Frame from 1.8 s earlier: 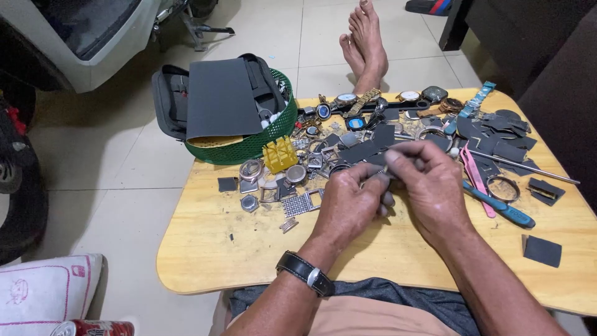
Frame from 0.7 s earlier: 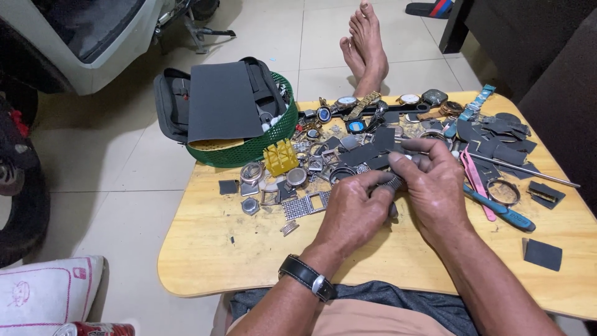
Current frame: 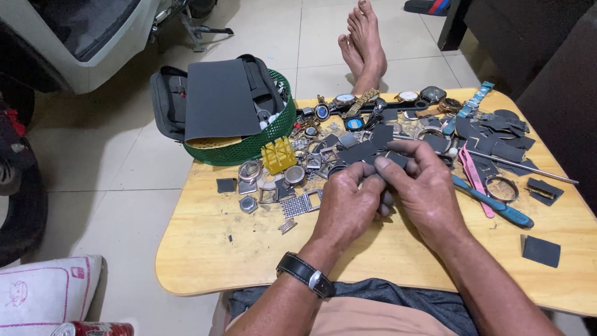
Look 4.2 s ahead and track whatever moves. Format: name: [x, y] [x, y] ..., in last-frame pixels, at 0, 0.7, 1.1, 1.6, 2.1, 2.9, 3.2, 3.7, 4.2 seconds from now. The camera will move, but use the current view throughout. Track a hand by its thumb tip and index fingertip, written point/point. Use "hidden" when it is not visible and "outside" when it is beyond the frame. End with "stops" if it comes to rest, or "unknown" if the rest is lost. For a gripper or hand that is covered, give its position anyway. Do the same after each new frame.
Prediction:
metal watch with silver link band: [375, 177] [376, 174] [372, 167] [369, 173] [380, 180] [386, 181] [383, 182] [377, 180] [390, 180]
small folded dark sandpaper piece: [393, 161] [401, 159] [387, 166] [382, 168] [388, 168] [392, 164] [387, 165] [381, 170] [396, 161]
left hand: [380, 181]/[391, 183] [376, 183]/[384, 170] [367, 174]/[374, 164] [374, 179]/[380, 162] [382, 186]/[381, 168] [383, 185]/[379, 170] [383, 186]/[380, 170] [380, 185]/[379, 168] [386, 189]/[385, 174]
right hand: [379, 161]/[391, 145] [390, 157]/[400, 153] [401, 159]/[385, 157] [381, 165]/[392, 158] [397, 158]/[405, 147] [407, 153]/[413, 143] [399, 155]/[405, 145] [385, 160]/[399, 142] [407, 153]/[413, 144]

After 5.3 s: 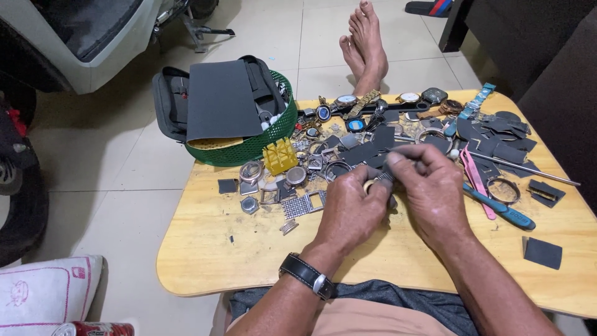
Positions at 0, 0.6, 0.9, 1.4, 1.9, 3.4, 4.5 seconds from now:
right hand: [396, 158]/[401, 148] [390, 163]/[392, 149] [389, 155]/[397, 152] [394, 151]/[409, 147] [374, 161]/[380, 153] [393, 158]/[403, 143] [389, 157]/[403, 136]

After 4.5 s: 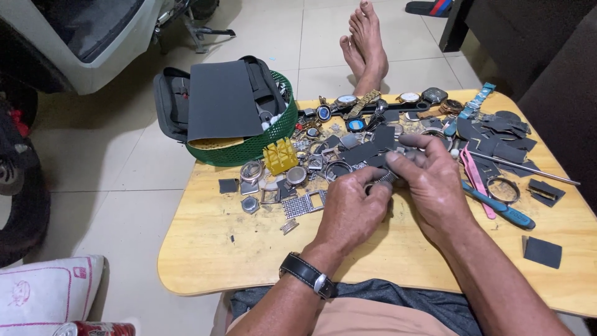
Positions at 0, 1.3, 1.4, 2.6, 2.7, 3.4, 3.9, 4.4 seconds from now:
small folded dark sandpaper piece: [392, 166] [386, 171] [394, 165] [400, 159] [397, 161] [397, 162] [381, 173] [393, 165]
right hand: [388, 157]/[402, 136] [389, 163]/[403, 144] [400, 154]/[409, 143] [405, 150]/[414, 138] [400, 152]/[412, 135] [387, 156]/[394, 143] [380, 164]/[393, 143] [387, 156]/[403, 134]

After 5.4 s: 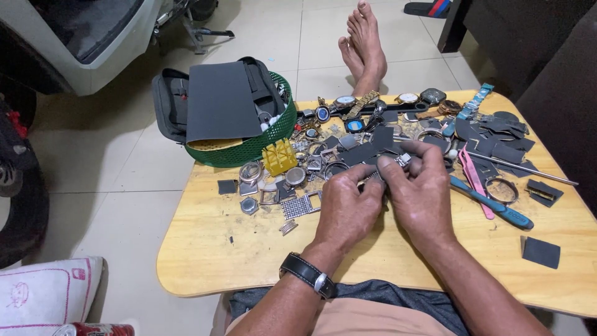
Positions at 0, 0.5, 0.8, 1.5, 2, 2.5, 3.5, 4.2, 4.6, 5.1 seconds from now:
small folded dark sandpaper piece: [385, 165] [389, 164] [389, 164] [377, 174] [377, 171] [397, 162] [398, 163] [394, 165] [383, 170] [377, 171]
right hand: [387, 159]/[405, 143] [393, 154]/[405, 144] [394, 155]/[409, 144] [377, 166]/[401, 146] [378, 162]/[405, 142] [388, 156]/[401, 145] [403, 153]/[410, 143] [395, 153]/[399, 148] [382, 163]/[382, 149] [371, 168]/[386, 145]

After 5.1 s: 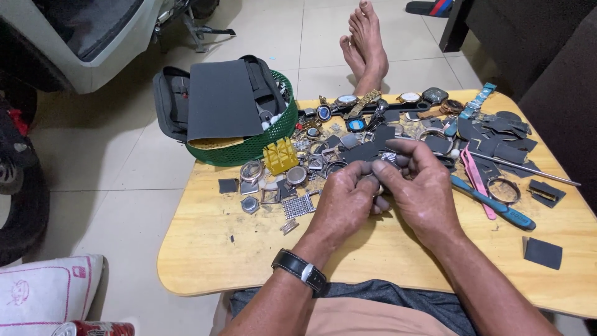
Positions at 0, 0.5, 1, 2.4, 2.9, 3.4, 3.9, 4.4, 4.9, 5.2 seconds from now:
small folded dark sandpaper piece: [379, 170] [387, 164] [400, 157] [392, 172] [396, 163] [386, 167] [386, 173] [390, 167] [388, 178] [388, 179]
left hand: [373, 181]/[387, 173] [378, 183]/[389, 175] [386, 186]/[396, 183] [384, 183]/[393, 188] [380, 186]/[393, 180] [373, 176]/[380, 181] stops
right hand: [373, 166]/[388, 144] [382, 158]/[392, 145] [399, 146]/[410, 139] [386, 159]/[402, 139] [394, 157]/[402, 144] [393, 157]/[401, 149] [387, 163]/[396, 147] [396, 160]/[401, 147] [384, 165]/[391, 148] [386, 168]/[390, 150]

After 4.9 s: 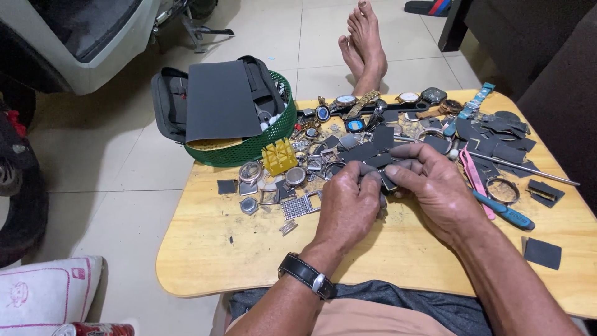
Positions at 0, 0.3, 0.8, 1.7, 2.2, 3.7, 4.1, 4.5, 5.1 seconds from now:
metal watch with silver link band: [379, 177] [378, 178] [376, 179] [375, 180] [375, 184] [374, 188] [372, 179] stops
small folded dark sandpaper piece: [388, 179] [387, 180] [388, 178] [393, 181] [397, 178] [393, 186] [398, 183] [406, 183] [400, 184]
left hand: [372, 180]/[380, 180] [372, 179]/[382, 184] [373, 183]/[385, 185] [372, 185]/[382, 184] [380, 194]/[389, 188] [385, 202]/[389, 191] [372, 188]/[379, 180] [384, 187]/[380, 183] [383, 187]/[380, 184]
right hand: [384, 167]/[391, 149] [386, 169]/[390, 151] [387, 165]/[391, 157] [389, 171]/[390, 154] [394, 167]/[393, 153] [393, 179]/[388, 167] [401, 175]/[398, 165] [404, 173]/[396, 163] [402, 174]/[396, 160]

